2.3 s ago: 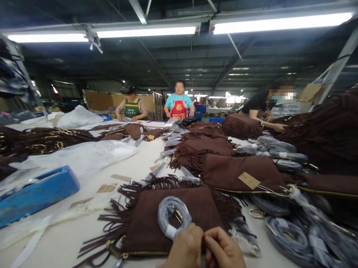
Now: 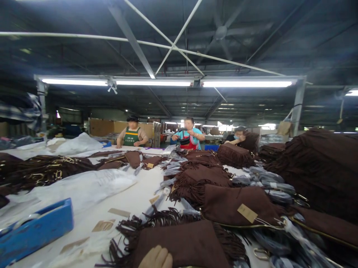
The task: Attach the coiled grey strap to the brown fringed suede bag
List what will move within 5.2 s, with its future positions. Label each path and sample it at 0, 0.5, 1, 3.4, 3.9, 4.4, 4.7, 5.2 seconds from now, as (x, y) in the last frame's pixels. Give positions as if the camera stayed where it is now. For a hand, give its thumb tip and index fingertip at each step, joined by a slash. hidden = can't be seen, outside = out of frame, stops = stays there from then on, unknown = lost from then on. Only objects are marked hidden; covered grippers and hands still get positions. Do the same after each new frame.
brown fringed suede bag: (175, 250) (174, 246) (177, 254) (135, 136) hidden hidden hidden hidden
brown fringed suede bag: hidden hidden hidden (150, 200) (154, 207) (158, 218) (171, 212) (162, 265)

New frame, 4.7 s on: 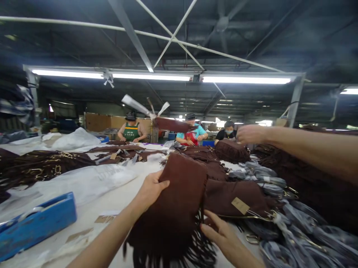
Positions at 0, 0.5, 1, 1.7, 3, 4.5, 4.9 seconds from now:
brown fringed suede bag: (173, 205) (166, 252) (166, 250) (173, 242) (130, 238) (116, 226) (116, 226)
left hand: (172, 186)/(177, 176) outside outside (112, 266)/outside (140, 258)/(141, 252) (82, 240)/(85, 245) (85, 240)/(90, 241)
right hand: (202, 228)/(197, 214) outside outside outside unknown

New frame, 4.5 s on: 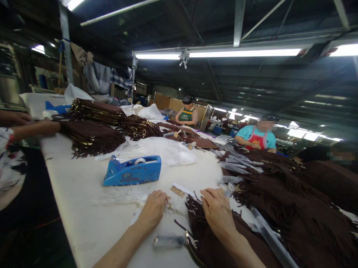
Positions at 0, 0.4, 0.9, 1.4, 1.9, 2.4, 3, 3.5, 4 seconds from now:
left hand: (165, 200)/(166, 205) (167, 202)/(169, 204) (167, 204)/(170, 203) (168, 205)/(174, 204) (167, 205)/(175, 198) unknown
right hand: (204, 199)/(199, 195) (183, 188)/(181, 194) (209, 184)/(205, 192) (212, 188)/(209, 196) (156, 189)/(153, 192) (148, 169)/(147, 174) (202, 145)/(203, 150) unknown

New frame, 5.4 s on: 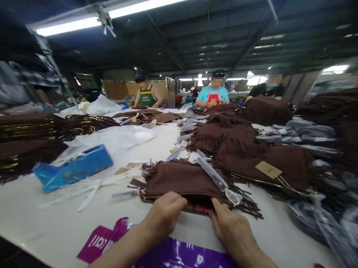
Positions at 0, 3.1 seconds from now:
brown fringed suede bag: (185, 185) (192, 183)
left hand: (174, 199)/(180, 200) (198, 200)/(199, 198)

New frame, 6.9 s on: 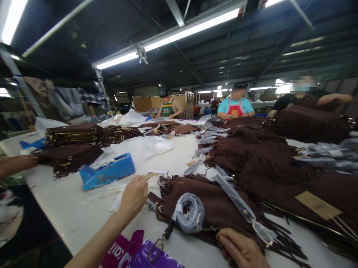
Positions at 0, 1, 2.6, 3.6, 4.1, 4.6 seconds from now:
coiled grey strap: (189, 212) (190, 203) (187, 220) (185, 227) (189, 229) (184, 226)
left hand: (148, 185)/(155, 181) (185, 205)/(193, 206) (211, 234)/(214, 236) (231, 228)/(234, 234) (225, 238)/(230, 231) (223, 225)/(225, 231)

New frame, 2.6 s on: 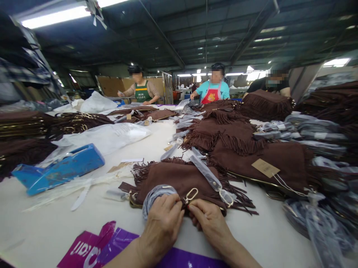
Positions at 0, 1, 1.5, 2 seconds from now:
coiled grey strap: (158, 202) (154, 208) (162, 209) (156, 208)
left hand: (180, 208)/(183, 209) (196, 199)/(199, 203) (193, 207)/(198, 201) (191, 197)/(193, 202)

